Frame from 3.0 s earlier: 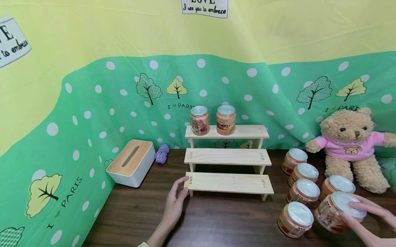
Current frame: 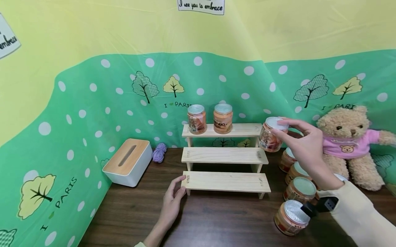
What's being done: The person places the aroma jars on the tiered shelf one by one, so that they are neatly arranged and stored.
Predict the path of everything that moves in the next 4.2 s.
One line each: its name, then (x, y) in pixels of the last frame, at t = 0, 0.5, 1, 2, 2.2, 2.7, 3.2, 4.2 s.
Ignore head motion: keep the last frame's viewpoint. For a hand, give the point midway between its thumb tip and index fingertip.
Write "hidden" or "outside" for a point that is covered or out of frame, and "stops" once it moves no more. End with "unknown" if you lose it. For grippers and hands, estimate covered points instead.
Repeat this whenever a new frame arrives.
pink-orange aroma jar with foil lid: (273, 134) (266, 130) (260, 126) (251, 119) stops
right hand: (284, 126) (277, 121) (269, 116) (261, 112) (260, 112) (262, 110) (264, 111) (280, 139)

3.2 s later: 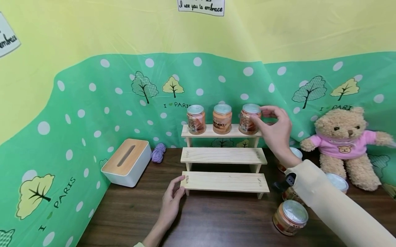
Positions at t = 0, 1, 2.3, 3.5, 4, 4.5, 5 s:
right hand: (263, 112) (279, 139) (301, 193) (297, 213) (298, 214) (300, 215) (301, 212)

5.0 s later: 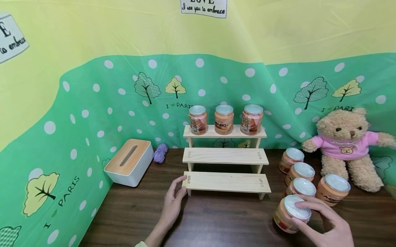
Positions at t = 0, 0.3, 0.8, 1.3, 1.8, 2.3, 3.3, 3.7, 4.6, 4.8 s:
pink-orange aroma jar with foil lid: (292, 214) (291, 210) (285, 200) (277, 183) (266, 171) (252, 164) (228, 155) (218, 153) (208, 150) (206, 148)
right hand: (303, 212) (302, 208) (295, 199) (288, 182) (277, 168) (260, 161) (233, 151) (224, 149) (212, 145) (210, 144)

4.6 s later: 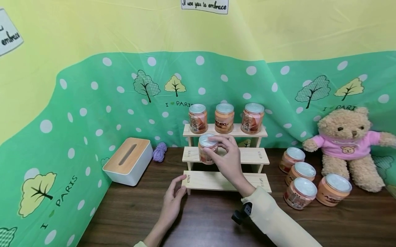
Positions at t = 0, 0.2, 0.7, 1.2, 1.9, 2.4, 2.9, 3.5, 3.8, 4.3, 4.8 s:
pink-orange aroma jar with foil lid: (208, 150) (206, 148) (201, 146) stops
right hand: (212, 144) (210, 143) (209, 140) (206, 138) (210, 140) (218, 145) (228, 154) (250, 170) (260, 178) (280, 182) (304, 184)

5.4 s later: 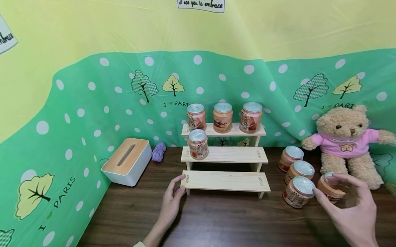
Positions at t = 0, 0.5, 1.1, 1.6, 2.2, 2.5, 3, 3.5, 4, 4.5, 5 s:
orange aroma jar with dark lettering: (332, 188) (332, 188) (332, 188) (332, 188) (333, 188) (333, 188) (333, 189) (341, 186) (343, 179) (322, 179) (294, 174)
right hand: (335, 184) (346, 180) (347, 180) (345, 182) (345, 182) (344, 182) (347, 181) (356, 177) (361, 174) (337, 174) (308, 170)

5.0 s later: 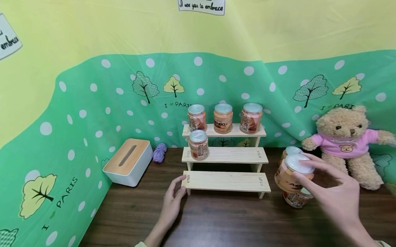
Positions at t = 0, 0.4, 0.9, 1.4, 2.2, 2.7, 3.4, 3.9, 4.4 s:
orange aroma jar with dark lettering: (294, 174) (277, 170) (261, 166) (249, 158) (234, 150) (229, 147) (225, 145) stops
right hand: (308, 170) (289, 166) (271, 161) (259, 153) (241, 144) (235, 142) (230, 139) (237, 138) (251, 141)

